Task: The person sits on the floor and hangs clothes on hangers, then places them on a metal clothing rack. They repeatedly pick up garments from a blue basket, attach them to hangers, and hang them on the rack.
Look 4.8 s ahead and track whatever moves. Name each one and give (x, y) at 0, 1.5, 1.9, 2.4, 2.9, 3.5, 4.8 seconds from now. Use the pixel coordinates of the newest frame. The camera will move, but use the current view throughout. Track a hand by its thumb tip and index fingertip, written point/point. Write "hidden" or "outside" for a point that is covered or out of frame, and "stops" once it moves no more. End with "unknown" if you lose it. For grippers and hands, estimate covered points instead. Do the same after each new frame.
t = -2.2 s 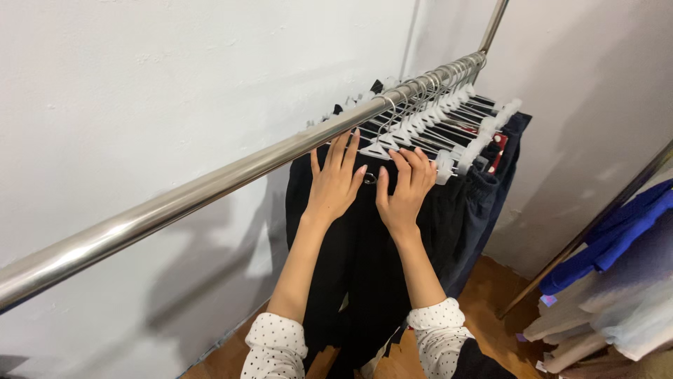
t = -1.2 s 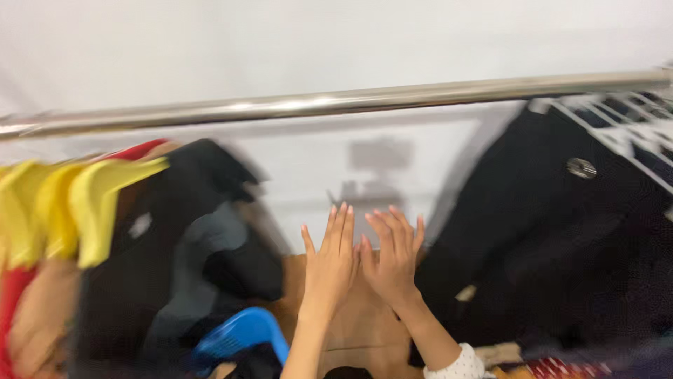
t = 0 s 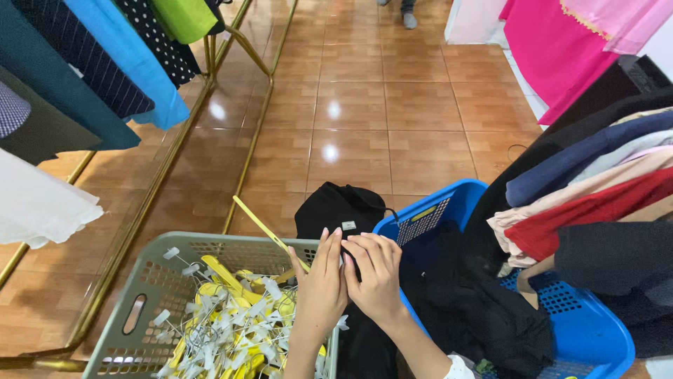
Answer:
yellow hanger: (279, 242) (254, 220) (248, 207) (235, 240) (285, 230) (287, 234) (286, 236)
left hand: (343, 266)/(336, 233) (292, 249)/(277, 237) (279, 227)/(261, 228) (257, 231)/(228, 241) (307, 244)/(284, 225) (366, 246)/(368, 235) (413, 222)/(412, 216)
right hand: (347, 257)/(345, 242) (285, 250)/(284, 236) (268, 262)/(266, 249) (292, 257)/(288, 243) (322, 259)/(328, 246) (368, 264)/(371, 246) (399, 261)/(413, 239)

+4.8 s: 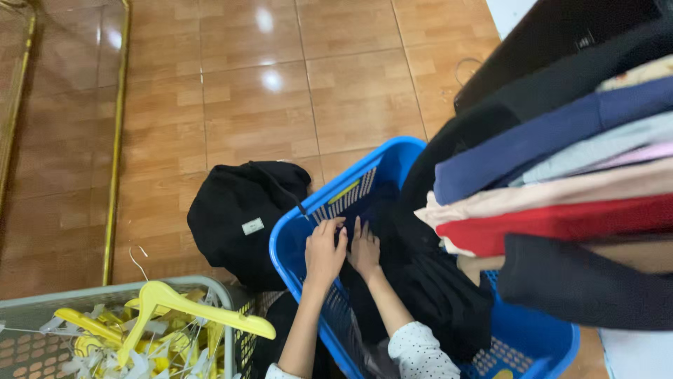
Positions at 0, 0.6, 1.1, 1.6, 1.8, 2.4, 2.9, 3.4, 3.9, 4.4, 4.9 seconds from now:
navy skirt with pink waistband: (363, 219) (361, 226) (336, 258) (321, 280) (336, 273) (294, 341) (307, 321) outside outside outside (241, 364)
left hand: (344, 230)/(342, 220) (335, 258)/(328, 219) (316, 258)/(313, 260) (284, 271)/(289, 268) (275, 282)/(271, 261) (278, 316)/(179, 302) (289, 312)/(273, 294) (156, 366)/(149, 359) outside (199, 352)/(188, 341) (177, 350)/(169, 346)
right hand: (346, 248)/(360, 218) (371, 225)/(366, 222) (359, 248)/(357, 233) (360, 281)/(361, 270) (404, 247)/(413, 228) (354, 273)/(360, 265) (347, 294)/(354, 250) (373, 287)/(392, 274) (345, 363)/(374, 322) (293, 293)/(300, 274) (198, 319)/(202, 299)

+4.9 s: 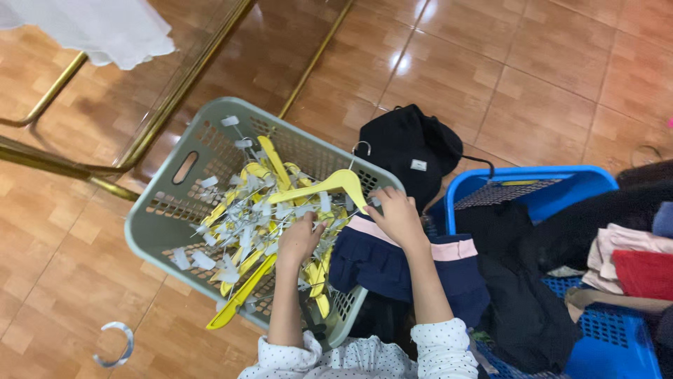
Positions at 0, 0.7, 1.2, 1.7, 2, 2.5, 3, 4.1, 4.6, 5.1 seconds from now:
left hand: (325, 223)/(312, 218) (294, 221)/(287, 205) (294, 214)/(281, 201) (292, 231)/(291, 224) (275, 224)/(276, 219) (269, 225)/(269, 220) (282, 232)/(275, 218) (276, 236)/(265, 215) (243, 230)/(247, 227) (233, 234)/(229, 231)
right hand: (365, 209)/(373, 198) (324, 219)/(324, 198) (325, 192)/(311, 183) (333, 187)/(325, 183) (328, 190)/(317, 184) (317, 196)/(308, 184) (287, 223)/(283, 219) (296, 228)/(294, 226) (306, 226)/(293, 218) (310, 198)/(303, 196)

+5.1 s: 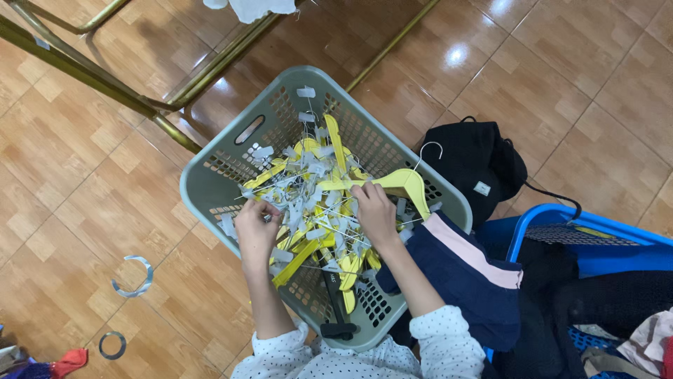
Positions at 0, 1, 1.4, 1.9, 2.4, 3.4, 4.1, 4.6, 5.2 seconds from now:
white clip hanger: (316, 207) (396, 196) (439, 234) (474, 249) (461, 250) (466, 261) (472, 251) (458, 238) (453, 246)
left hand: (277, 215)/(274, 212) (376, 194)/(371, 184) (370, 181)/(390, 170) (417, 223)/(423, 217) (411, 216)/(409, 221) (411, 229)/(417, 220) (406, 223)/(405, 200) (397, 218)/(394, 200) (406, 233)/(404, 212)
right hand: (362, 199)/(356, 195) (413, 211)/(408, 210) (454, 235)/(448, 232) (487, 238)/(486, 239) (448, 233)/(463, 224) (429, 240)/(427, 231) (431, 237)/(428, 225) (447, 243)/(451, 231) (504, 273)/(510, 263)

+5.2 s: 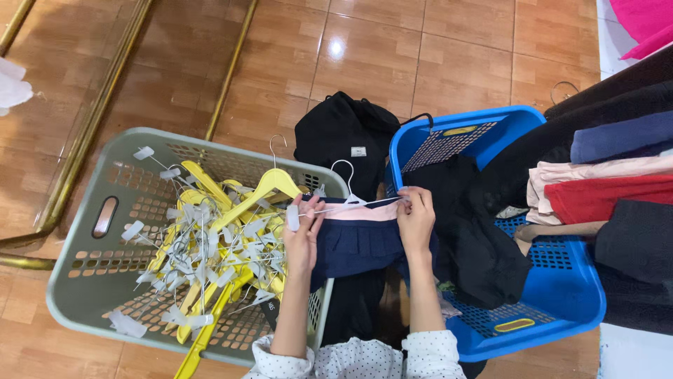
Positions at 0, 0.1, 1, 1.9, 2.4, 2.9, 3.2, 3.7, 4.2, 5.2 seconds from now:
navy skirt with pink waistband: (362, 238) (362, 238) (362, 238) (362, 238) (362, 238) (362, 238) (362, 238) (365, 231) (361, 224) (358, 222)
white clip hanger: (353, 202) (355, 202) (334, 213) (345, 206) (372, 197) (372, 201) (386, 191) (375, 190) (372, 182) (366, 183)
left hand: (309, 213)/(301, 196) (310, 214)/(308, 198) (328, 217)/(330, 207) (343, 205)/(346, 196) (377, 207)/(376, 189) (369, 204)/(372, 189) (318, 204)/(312, 190) (309, 199)/(299, 189) (311, 204)/(304, 190) (329, 196)/(317, 178)
right hand: (403, 201)/(402, 191) (406, 201)/(409, 189) (390, 223)/(391, 192) (404, 200)/(407, 212) (342, 204)/(345, 176) (312, 207)/(311, 184) (326, 189)/(329, 166) (317, 193)/(321, 174) (327, 191)/(330, 177) (368, 184)/(374, 169)

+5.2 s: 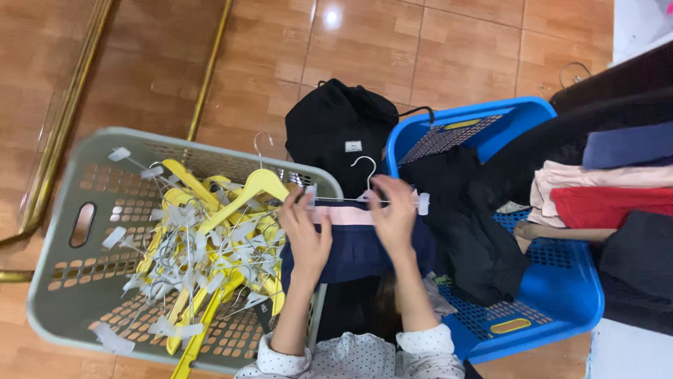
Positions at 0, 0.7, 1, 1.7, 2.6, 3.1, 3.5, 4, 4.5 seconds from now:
navy skirt with pink waistband: (357, 242) (347, 250) (360, 242) (368, 242) (366, 245) (362, 245) (359, 243) (393, 240) (447, 277)
white clip hanger: (367, 197) (362, 204) (364, 196) (367, 191) (364, 194) (361, 197) (372, 191) (416, 192) (500, 239)
left hand: (325, 213)/(313, 194) (427, 210)/(423, 190) (429, 191)/(424, 187) (431, 187)/(421, 175) (429, 183)/(410, 169) (422, 182)/(405, 170) (409, 190)/(400, 176) (414, 195)/(397, 194) (501, 236)/(477, 231)
right hand: (368, 196)/(375, 180) (419, 207)/(413, 204) (431, 209)/(433, 200) (426, 211)/(430, 201) (428, 209)/(436, 199) (426, 199)/(434, 194) (426, 200)/(440, 189) (480, 212)/(501, 203) (577, 290)/(606, 282)

